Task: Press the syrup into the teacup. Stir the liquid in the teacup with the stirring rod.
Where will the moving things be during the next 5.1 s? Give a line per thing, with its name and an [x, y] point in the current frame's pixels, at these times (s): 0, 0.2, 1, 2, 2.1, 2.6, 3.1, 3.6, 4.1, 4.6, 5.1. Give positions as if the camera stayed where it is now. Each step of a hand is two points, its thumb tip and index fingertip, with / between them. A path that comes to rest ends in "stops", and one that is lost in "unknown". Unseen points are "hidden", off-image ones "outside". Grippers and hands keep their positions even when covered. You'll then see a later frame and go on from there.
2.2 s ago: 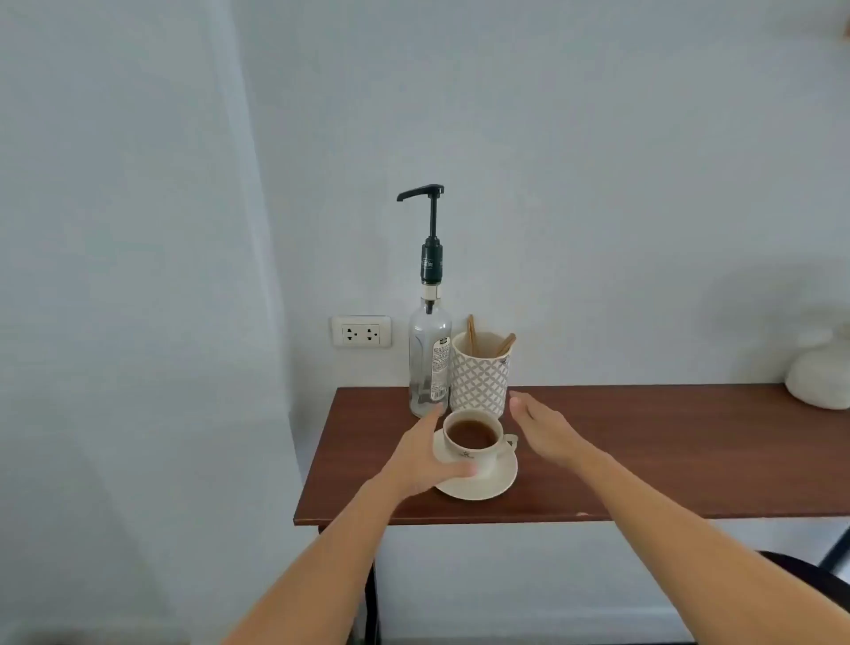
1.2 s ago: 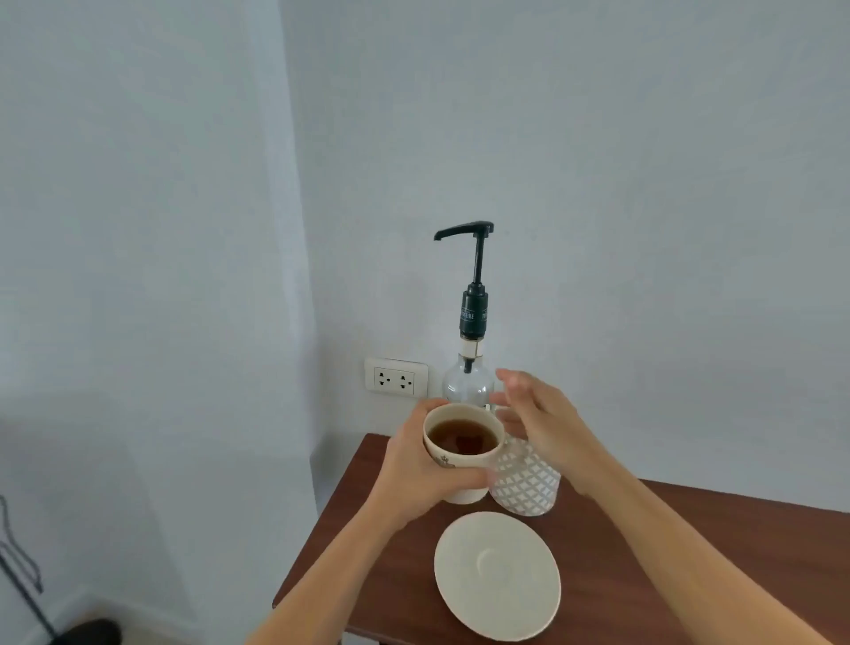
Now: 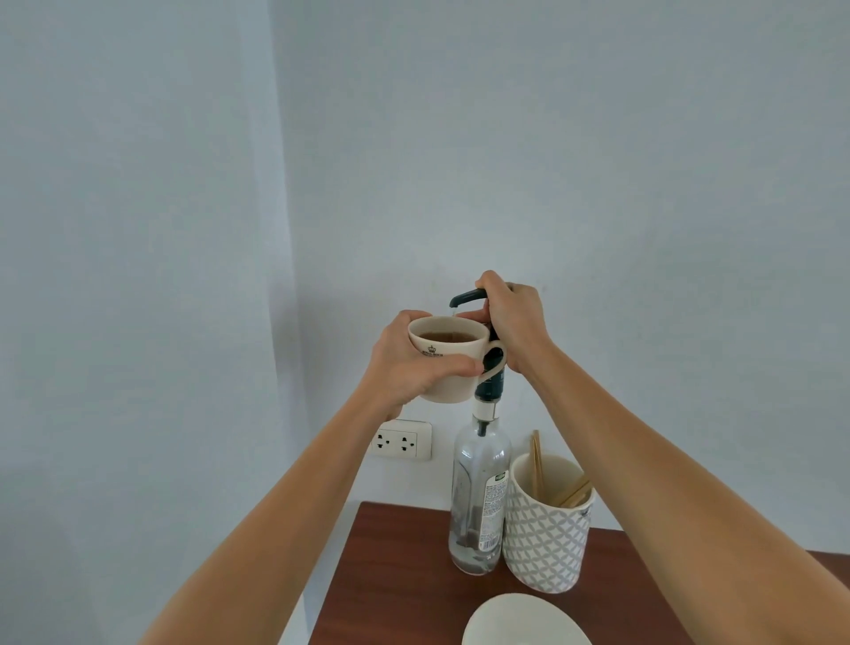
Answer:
white teacup: [449, 356] [449, 357] [451, 352] [456, 359] [457, 361] [497, 428] [542, 584] outside outside stops
wooden stirring rod: hidden hidden hidden hidden hidden hidden hidden hidden hidden [627, 505] [554, 616]
left hand: [482, 366]/[443, 323] [482, 367]/[444, 323] [485, 357]/[446, 316] [494, 364]/[449, 321] [495, 366]/[450, 321] [531, 451]/[481, 384] [558, 622]/[520, 528] outside/[534, 591] outside/[527, 599] outside/[521, 593] outside/[517, 592]
right hand: [481, 287]/[468, 312] [483, 290]/[468, 313] [480, 285]/[471, 308] [480, 257]/[477, 304] [490, 267]/[493, 317] [543, 375]/[507, 381] [576, 526]/[543, 517] [574, 593]/[544, 586] [577, 531]/[592, 505] [668, 469]/[649, 486] [569, 584]/[562, 607]

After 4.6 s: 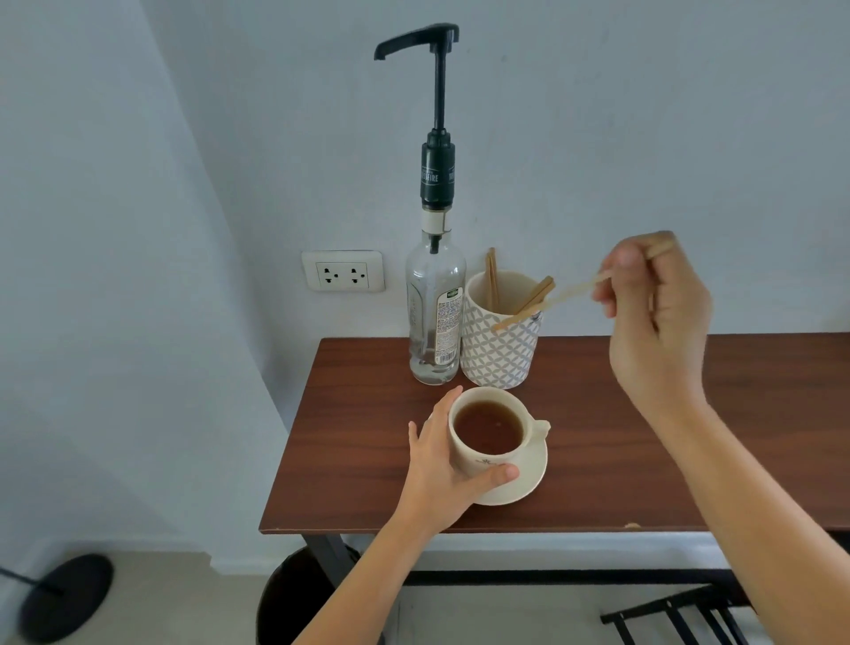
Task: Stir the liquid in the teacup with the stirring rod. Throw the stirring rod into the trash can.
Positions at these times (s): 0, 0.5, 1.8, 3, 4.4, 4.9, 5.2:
wooden stirring rod: [578, 290] [503, 399] [507, 399] [510, 401] [478, 364] [328, 505] [305, 597]
left hand: [522, 463]/[474, 389] [520, 464]/[470, 389] [520, 461]/[469, 387] [522, 462]/[475, 386] [186, 398]/[161, 385] [165, 382]/[111, 377] [185, 382]/[127, 380]
right hand: [625, 245]/[602, 268] [516, 372]/[508, 392] [509, 361]/[510, 389] [520, 353]/[522, 378] [455, 340]/[419, 362] [207, 477]/[205, 491] [245, 498]/[247, 502]

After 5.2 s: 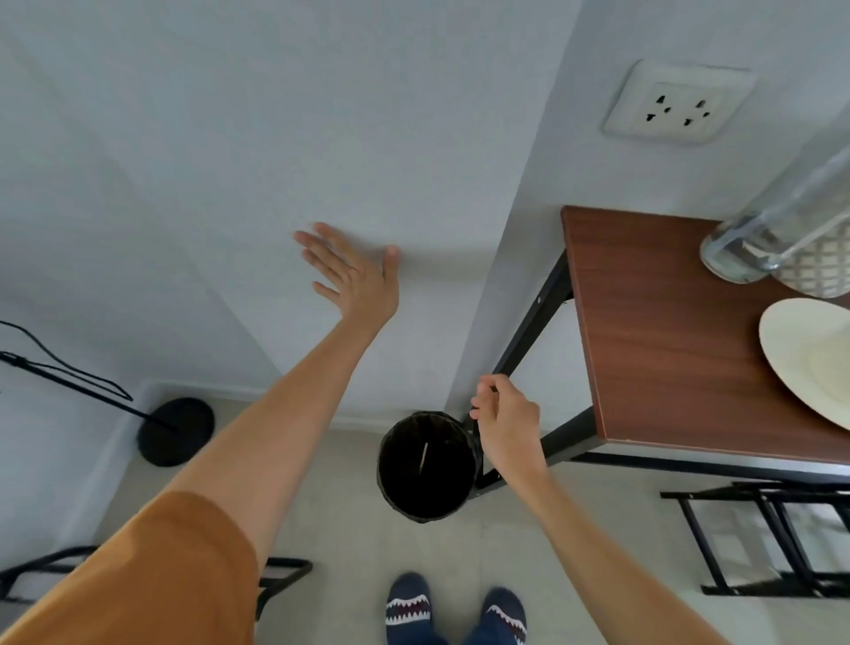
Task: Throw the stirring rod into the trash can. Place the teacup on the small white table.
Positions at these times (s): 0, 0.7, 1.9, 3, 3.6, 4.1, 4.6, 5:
white teacup: [837, 362] [837, 362] [837, 362] outside outside hidden hidden hidden
white saucer: [823, 363] [823, 363] [820, 378] outside outside hidden hidden hidden
left hand: [392, 244]/[316, 233] [754, 292]/[655, 212] [848, 409]/[797, 318] outside outside unknown
right hand: [485, 387]/[476, 389] outside outside outside outside unknown

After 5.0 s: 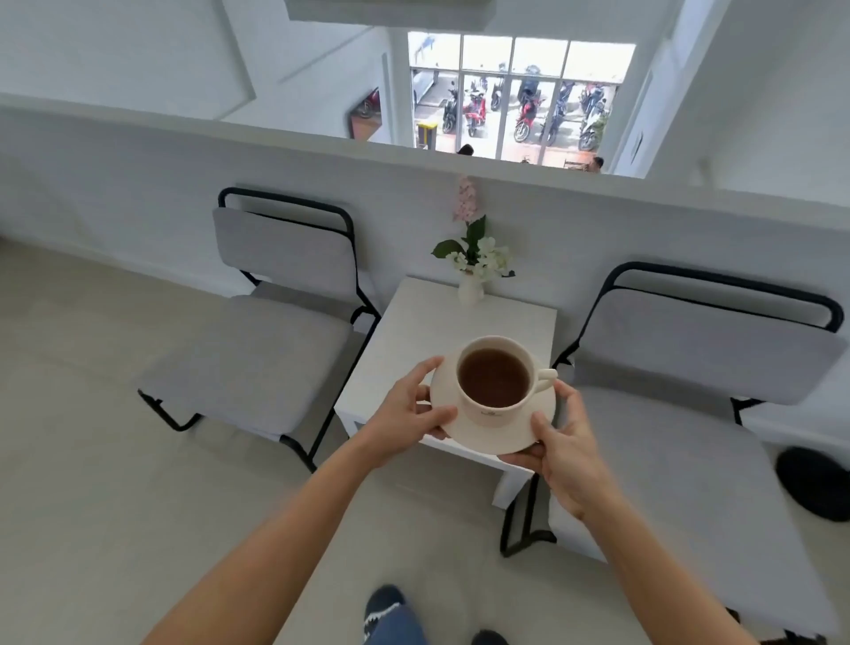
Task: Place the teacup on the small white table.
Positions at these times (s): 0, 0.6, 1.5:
white teacup: [494, 380] [447, 347] [447, 387]
white saucer: [493, 400] [444, 353] [444, 390]
left hand: [453, 410]/[445, 358] [420, 354]/[424, 325] [427, 391]/[430, 369]
right hand: [531, 410]/[535, 380] [461, 365]/[476, 350] [461, 401]/[470, 388]

